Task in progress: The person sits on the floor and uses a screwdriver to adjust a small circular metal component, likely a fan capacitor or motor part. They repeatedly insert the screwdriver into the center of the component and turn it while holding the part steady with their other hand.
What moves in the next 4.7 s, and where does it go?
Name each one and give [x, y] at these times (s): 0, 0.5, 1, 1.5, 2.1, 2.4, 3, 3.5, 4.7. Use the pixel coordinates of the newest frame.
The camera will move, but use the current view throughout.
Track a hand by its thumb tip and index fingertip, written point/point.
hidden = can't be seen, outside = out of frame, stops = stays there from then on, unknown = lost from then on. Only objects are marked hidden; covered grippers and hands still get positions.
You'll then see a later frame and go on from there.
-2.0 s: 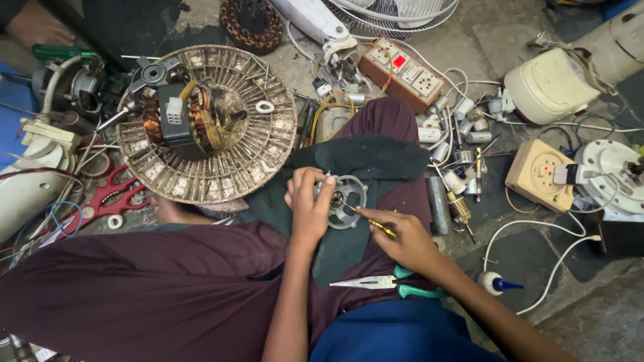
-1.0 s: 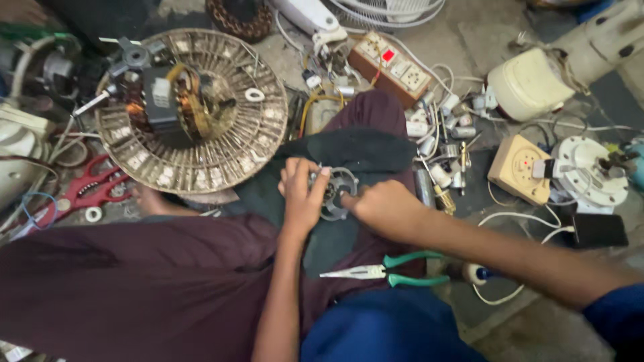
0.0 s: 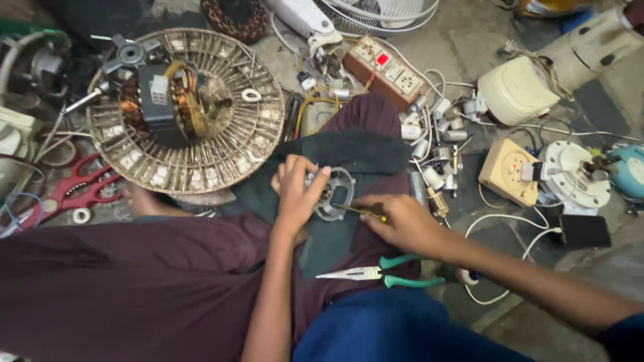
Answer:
yellow screwdriver: [362, 211] [363, 207] [362, 207] [355, 195] [363, 193] [362, 209] [363, 208] [358, 200] [408, 141]
right hand: [365, 220]/[352, 204] [361, 217]/[352, 197] [360, 216]/[352, 195] [352, 205]/[344, 193] [365, 208]/[353, 194] [365, 217]/[355, 200] [363, 216]/[353, 198] [357, 209]/[350, 197] [428, 159]/[415, 148]

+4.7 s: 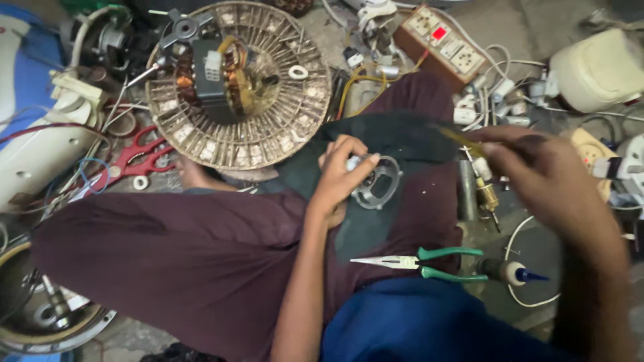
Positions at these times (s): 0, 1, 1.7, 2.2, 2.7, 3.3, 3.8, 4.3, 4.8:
round metal motor end cover: [374, 181] [367, 198] stops
yellow screwdriver: [461, 139] [413, 205] stops
dark green cloth: [382, 143] [420, 152] [404, 150] [381, 156] [382, 163] [389, 146] [365, 137] stops
left hand: [377, 165]/[365, 163] [401, 158]/[390, 139] [391, 124]/[390, 123] [394, 137]/[391, 127] [389, 133]/[381, 141] [378, 121]/[383, 123] [340, 146]/[345, 141] [313, 154]/[328, 153] [311, 157]/[321, 154]
right hand: [483, 159]/[469, 147] [435, 180]/[453, 128] [413, 179]/[415, 122] [393, 158]/[403, 100] [386, 158]/[404, 103] [395, 155]/[409, 88] [437, 189]/[438, 159] [302, 110]/[305, 99] [303, 150]/[307, 138]

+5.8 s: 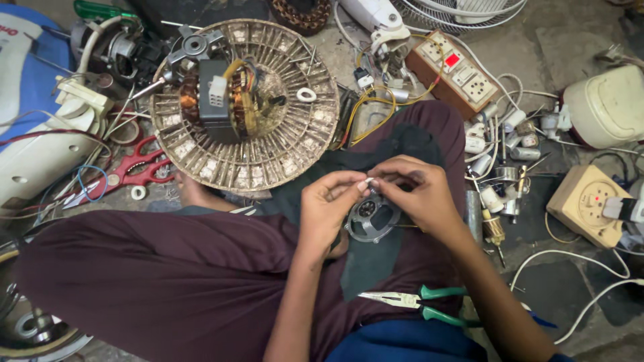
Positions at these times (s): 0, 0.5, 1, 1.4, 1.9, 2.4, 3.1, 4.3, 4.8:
round metal motor end cover: [372, 217] [372, 217] [372, 217] [372, 217] [372, 217] [367, 203] [357, 219] [363, 213] [372, 214]
yellow screwdriver: [408, 226] [408, 226] [408, 226] [408, 226] [408, 226] [408, 226] [408, 226] [408, 226] [424, 240]
small white cotton scrap: [369, 182] [366, 183] [435, 132] [444, 185] hidden hidden [394, 202] [353, 215] hidden
left hand: [361, 188]/[364, 178] [364, 196]/[364, 191] [375, 191]/[378, 197] [438, 171]/[429, 175] [386, 171]/[383, 160] [349, 194]/[345, 190] [349, 192]/[346, 195] [350, 216]/[342, 187] [361, 227]/[350, 184]
right hand: [378, 184]/[375, 173] [370, 188]/[370, 179] [441, 139]/[437, 131] [454, 186]/[459, 174] [468, 192]/[464, 182] [436, 187]/[439, 179] [403, 203]/[406, 190] [366, 218]/[376, 201] [433, 248]/[430, 229]

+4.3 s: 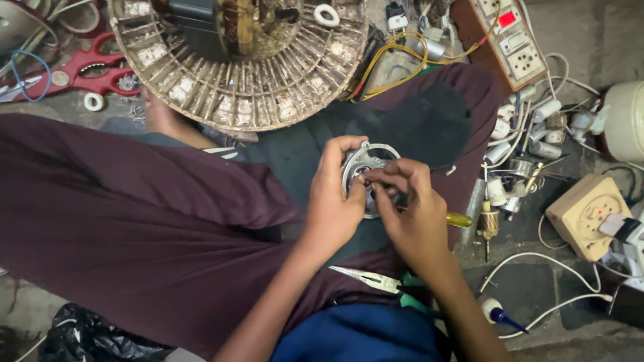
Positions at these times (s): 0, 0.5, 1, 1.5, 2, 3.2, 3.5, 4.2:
round metal motor end cover: [370, 176] [381, 180] [386, 182] stops
yellow screwdriver: [455, 218] [432, 223] [419, 207] [415, 208] [421, 207] stops
left hand: [357, 178]/[358, 142] [369, 195]/[370, 140] [377, 200]/[378, 147] stops
right hand: [376, 185]/[396, 168] [440, 233]/[444, 212] [427, 224]/[429, 199] [424, 224]/[425, 198] [427, 223]/[427, 195] [428, 226]/[421, 198] stops

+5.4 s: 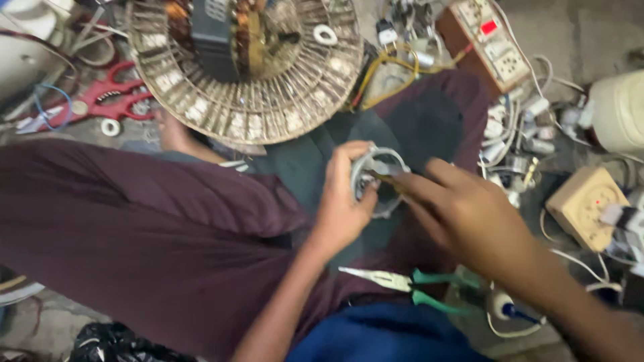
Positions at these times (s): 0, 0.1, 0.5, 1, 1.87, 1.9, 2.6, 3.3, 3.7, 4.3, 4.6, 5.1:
round metal motor end cover: [379, 182] [376, 176] [377, 178] [378, 177] [379, 176] [379, 176] [376, 169] stops
yellow screwdriver: [392, 182] [422, 187] [413, 194] [423, 193] [408, 194] [408, 194] [388, 164] [376, 168] [416, 195] [405, 197] stops
left hand: [370, 177]/[363, 141] [366, 179]/[363, 145] [366, 183]/[362, 147] [366, 185]/[366, 146] [366, 187]/[365, 144] [366, 187]/[365, 144] [378, 189]/[366, 139] [373, 189]/[363, 137] [369, 187]/[364, 136] [370, 182]/[365, 136] [367, 181]/[366, 136] [362, 182]/[368, 135]
right hand: [410, 202]/[396, 176] [429, 205]/[419, 176] [420, 209]/[416, 183] [424, 206]/[421, 180] [414, 206]/[408, 184] [415, 206]/[409, 184] [380, 173]/[385, 163] [384, 179]/[378, 158] [417, 209]/[410, 175] [411, 213]/[401, 181] [414, 216]/[404, 184] [409, 210]/[397, 179]

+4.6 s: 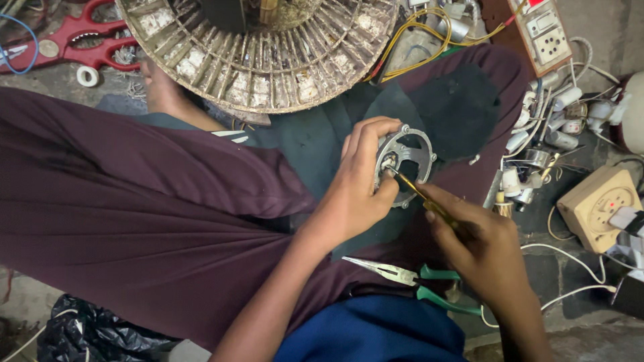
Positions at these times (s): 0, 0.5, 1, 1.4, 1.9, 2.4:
round metal motor end cover: [404, 166] [406, 166] [405, 171] [404, 180] stops
yellow screwdriver: [429, 202] [426, 198] [411, 174] [404, 179] [403, 196] [397, 195]
left hand: [387, 176]/[395, 124] [380, 176]/[397, 123] [380, 183]/[404, 135] [378, 188]/[401, 143] [376, 179]/[391, 134] [376, 179]/[393, 140]
right hand: [434, 221]/[428, 184] [428, 214]/[420, 178] [421, 185]/[410, 171] [415, 190]/[407, 178] [412, 211]/[402, 184] [407, 216]/[399, 190]

